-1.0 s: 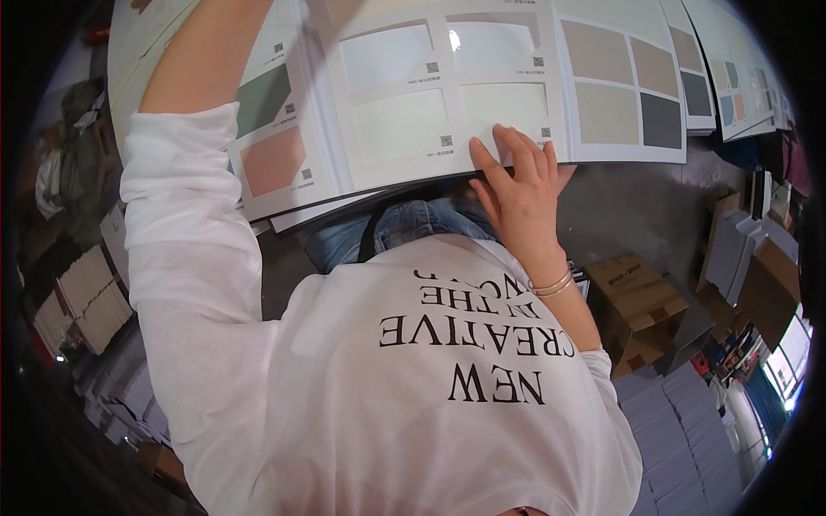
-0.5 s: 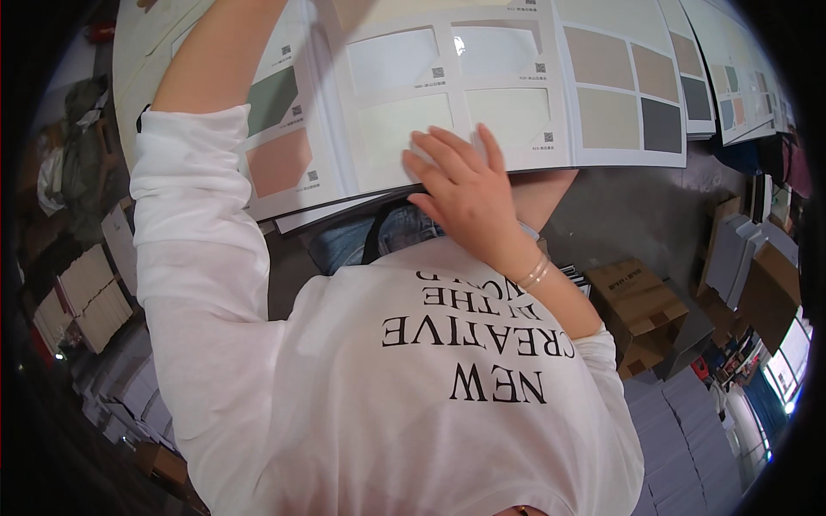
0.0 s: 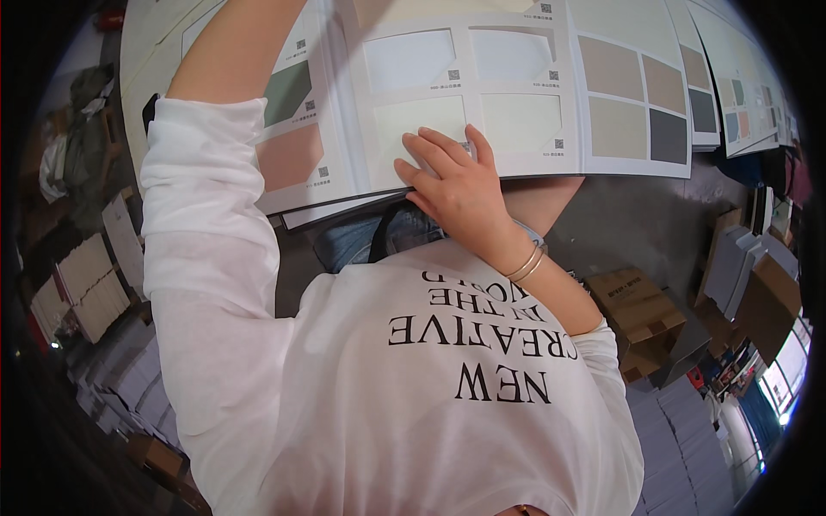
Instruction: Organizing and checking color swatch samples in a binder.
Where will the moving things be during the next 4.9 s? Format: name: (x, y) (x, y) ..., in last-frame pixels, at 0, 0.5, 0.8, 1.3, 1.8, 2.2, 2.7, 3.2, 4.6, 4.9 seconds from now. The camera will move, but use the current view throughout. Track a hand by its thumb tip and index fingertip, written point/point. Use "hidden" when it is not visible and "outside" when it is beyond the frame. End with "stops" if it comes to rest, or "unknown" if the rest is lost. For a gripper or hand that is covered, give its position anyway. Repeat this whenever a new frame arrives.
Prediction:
left hand: outside outside outside outside outside outside outside (330, 3)/outside (336, 78)/(358, 44) (355, 206)/(376, 173)
right hand: (415, 194)/(403, 167) (415, 195)/(404, 168) (418, 196)/(402, 167) (424, 195)/(406, 171) (403, 171)/(397, 99) (356, 120)/(362, 49) (322, 13)/outside outside (559, 215)/(559, 153) (549, 219)/(545, 152)

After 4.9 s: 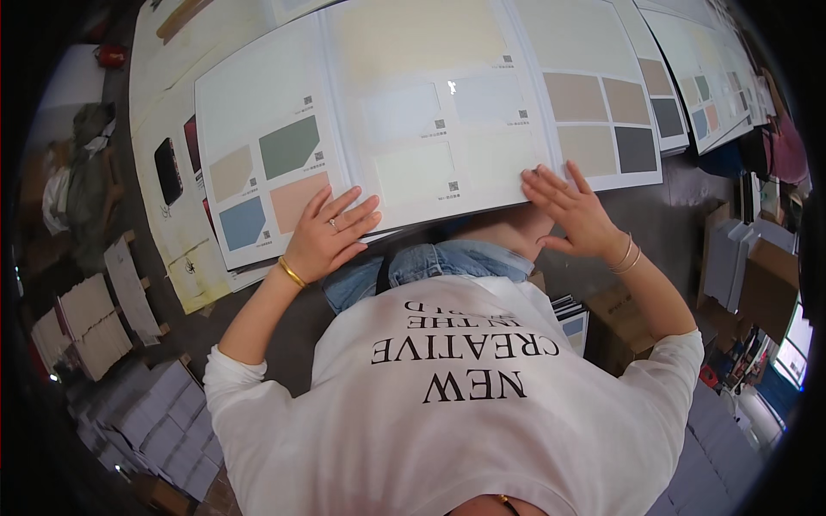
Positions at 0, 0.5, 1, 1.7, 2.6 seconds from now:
right hand: (535, 242)/(525, 182) (363, 78)/(345, 47) (374, 98)/(343, 65) (424, 263)/(405, 259) (474, 93)/(501, 46)

